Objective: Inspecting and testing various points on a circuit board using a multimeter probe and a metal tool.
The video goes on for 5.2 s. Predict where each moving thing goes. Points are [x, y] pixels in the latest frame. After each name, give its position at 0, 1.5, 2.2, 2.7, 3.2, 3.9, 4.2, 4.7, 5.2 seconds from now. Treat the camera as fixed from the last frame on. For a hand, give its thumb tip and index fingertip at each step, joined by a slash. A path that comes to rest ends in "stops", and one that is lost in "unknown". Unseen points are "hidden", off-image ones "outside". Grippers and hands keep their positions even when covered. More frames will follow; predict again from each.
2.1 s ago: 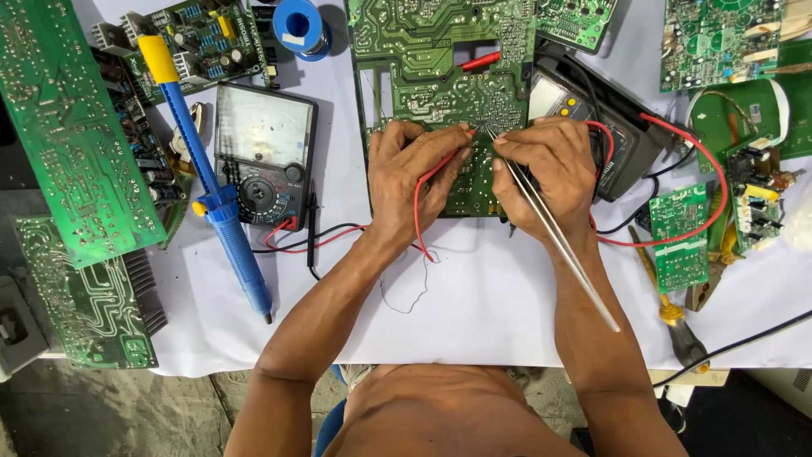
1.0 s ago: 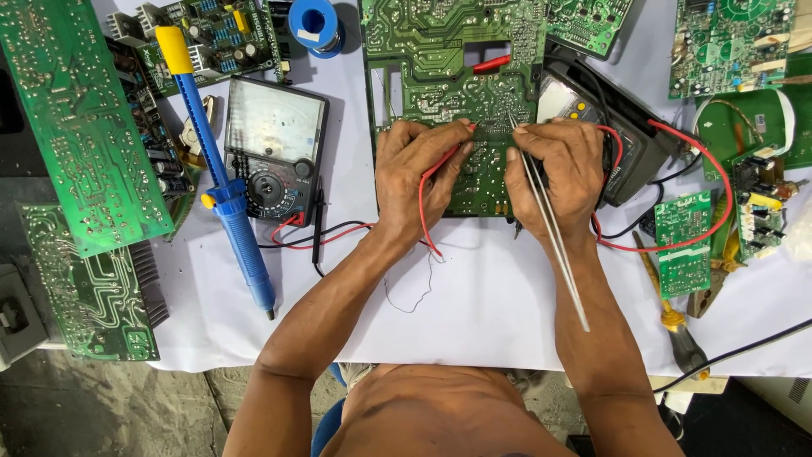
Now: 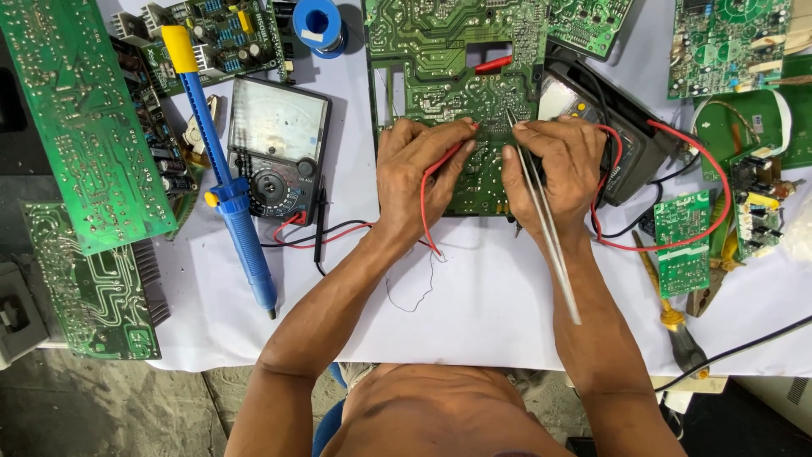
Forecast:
red multimeter probe: [450, 151] [436, 146] [435, 151] [437, 156] [441, 155] [449, 165] [452, 169] [448, 160] [443, 164]
long metal tweezers: [543, 217] [523, 223] [529, 222] [536, 230] [541, 230] [534, 231] [534, 226] [531, 227] [527, 229]
left hand: [472, 143]/[476, 131] [455, 135]/[457, 123] [457, 142]/[459, 133] [459, 146]/[463, 137] [463, 144]/[468, 136] [467, 152]/[472, 146] [471, 156]/[475, 148] [465, 151]/[469, 138] [464, 152]/[469, 144]
right hand: [508, 144]/[514, 134] [491, 156]/[508, 134] [500, 146]/[503, 134] [500, 151]/[502, 142] [505, 153]/[506, 146] [504, 155]/[507, 144] [506, 154]/[508, 142] [503, 152]/[505, 138] [499, 152]/[502, 139]

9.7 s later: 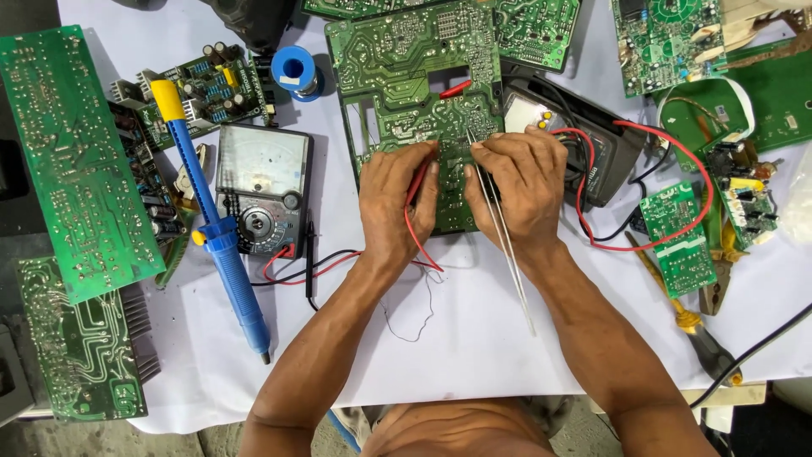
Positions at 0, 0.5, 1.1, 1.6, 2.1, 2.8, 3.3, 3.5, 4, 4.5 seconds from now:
red multimeter probe: [419, 176] [408, 173] [403, 167] [403, 169] [398, 166] [415, 178] stops
long metal tweezers: [501, 232] [509, 230] [509, 220] [518, 221] [513, 219] [523, 231] [527, 234] [513, 228] stops
left hand: [435, 163]/[435, 147] [423, 157]/[426, 148] [416, 153]/[421, 143] [417, 158]/[420, 149] [412, 153]/[412, 144] [432, 167]/[432, 160] [438, 169]/[439, 162] [436, 166]/[437, 160] [431, 163]/[434, 156] [437, 166]/[438, 157]
right hand: [467, 162]/[472, 150] [473, 160]/[477, 149] [475, 152]/[478, 141] [476, 152]/[480, 142] [476, 150]/[481, 136] [473, 158]/[476, 152] [473, 161]/[475, 156] [470, 158]/[471, 150] [474, 154]/[475, 145] [473, 152]/[474, 143]

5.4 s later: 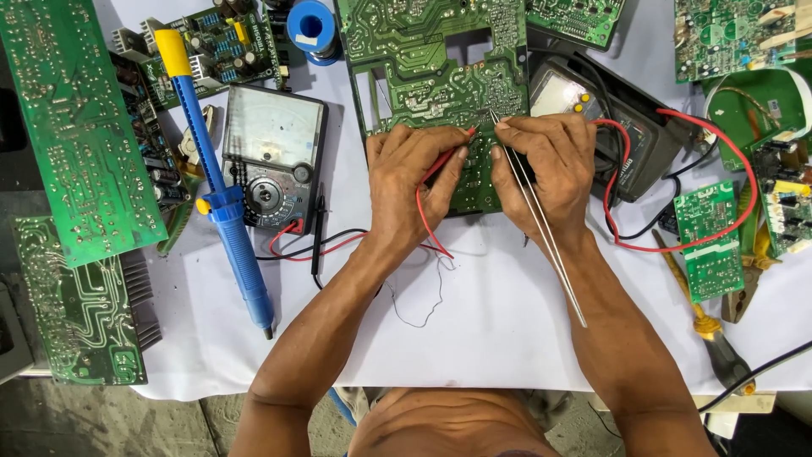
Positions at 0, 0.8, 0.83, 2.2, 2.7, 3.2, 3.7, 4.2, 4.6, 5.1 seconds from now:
red multimeter probe: [444, 159] [443, 157] [443, 157] [445, 158] [440, 155] [427, 156] [421, 151] [405, 145] [402, 145] [396, 153]
long metal tweezers: [538, 218] [543, 224] [542, 224] [547, 226] [536, 211] [538, 221] [539, 223] [540, 215] [543, 216] [532, 236]
left hand: [466, 148]/[470, 141] [465, 147]/[469, 138] [465, 147]/[470, 138] [466, 148]/[471, 136] [460, 145]/[466, 133] [448, 144]/[452, 137] [438, 137]/[438, 128] [427, 129]/[424, 123] [426, 127]/[422, 123] [420, 146]/[418, 143]
right hand: [496, 141]/[496, 131] [490, 143]/[488, 140] [490, 143]/[488, 138] [496, 139]/[495, 134] [502, 131]/[506, 120] [489, 143]/[494, 126] [491, 142]/[493, 133] [498, 134]/[499, 121] [499, 135]/[503, 122] [464, 167]/[462, 157]

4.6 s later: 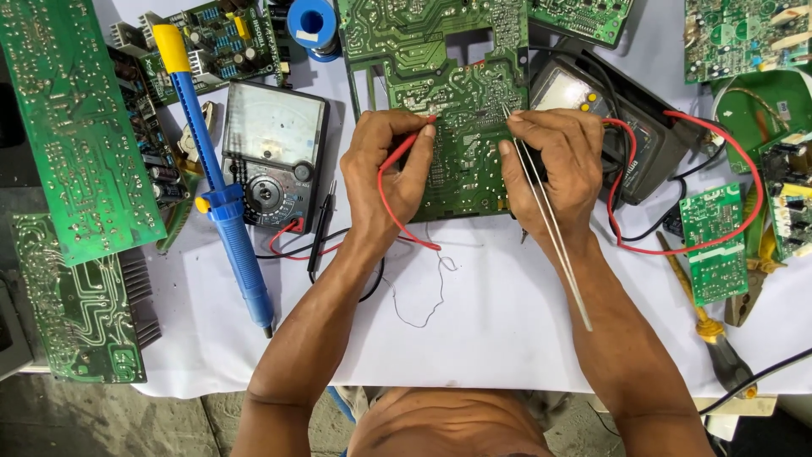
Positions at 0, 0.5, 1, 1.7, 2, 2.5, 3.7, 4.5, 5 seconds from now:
red multimeter probe: [405, 145] [398, 153] [398, 153] [395, 157] [393, 154] [396, 156] [395, 152] [392, 161] [386, 161]
long metal tweezers: [547, 218] [535, 238] [523, 235] [524, 236] [531, 239] [522, 240] [503, 257] [505, 260] [510, 257]
left hand: [428, 126]/[424, 123] [423, 146]/[421, 143] [425, 146]/[422, 139] [423, 156]/[423, 147] [423, 156]/[420, 148] [422, 155]/[421, 147] [420, 149]/[419, 142] [420, 159]/[418, 149] [415, 162]/[413, 153]
right hand: [503, 135]/[507, 123] [467, 168]/[465, 158] [453, 172]/[450, 169] [456, 172]/[449, 168] [453, 180]/[447, 174] [454, 177]/[450, 166] [450, 190]/[443, 180] [441, 197]/[439, 190] [438, 196]/[437, 191]

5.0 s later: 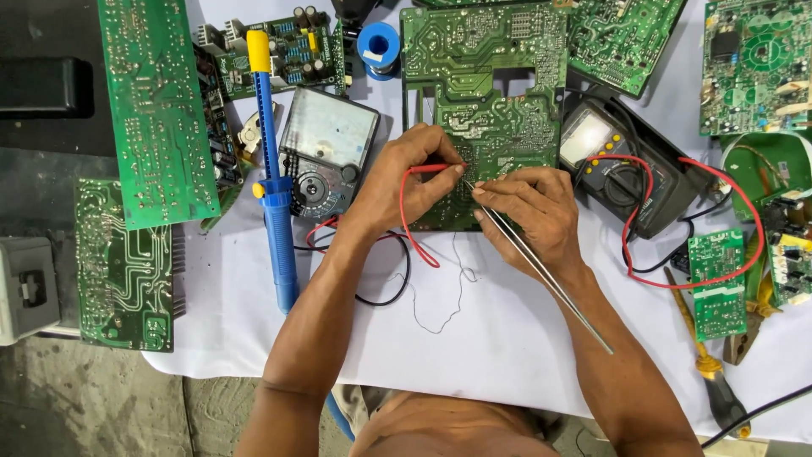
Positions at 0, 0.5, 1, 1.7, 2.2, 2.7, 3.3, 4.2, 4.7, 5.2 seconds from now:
long metal tweezers: [538, 267] [542, 265] [545, 264] [543, 264] [543, 259] [534, 256] [543, 260] [540, 255] [539, 254] [567, 241]
left hand: [460, 172]/[459, 163] [463, 176]/[462, 166] [465, 172]/[464, 164] [466, 166]/[465, 158] [465, 168]/[463, 163] [462, 166]/[462, 161] [461, 166]/[461, 161] [462, 159]/[462, 154] [463, 149]/[461, 147] [465, 150]/[461, 147]
right hand: [476, 204]/[477, 200] [481, 202]/[481, 198] [484, 201]/[482, 196] [482, 204]/[479, 198] [488, 196]/[485, 192] [492, 191]/[485, 186] [483, 199]/[483, 195] [485, 192]/[483, 184] [489, 189]/[489, 177] [530, 164]/[536, 156]

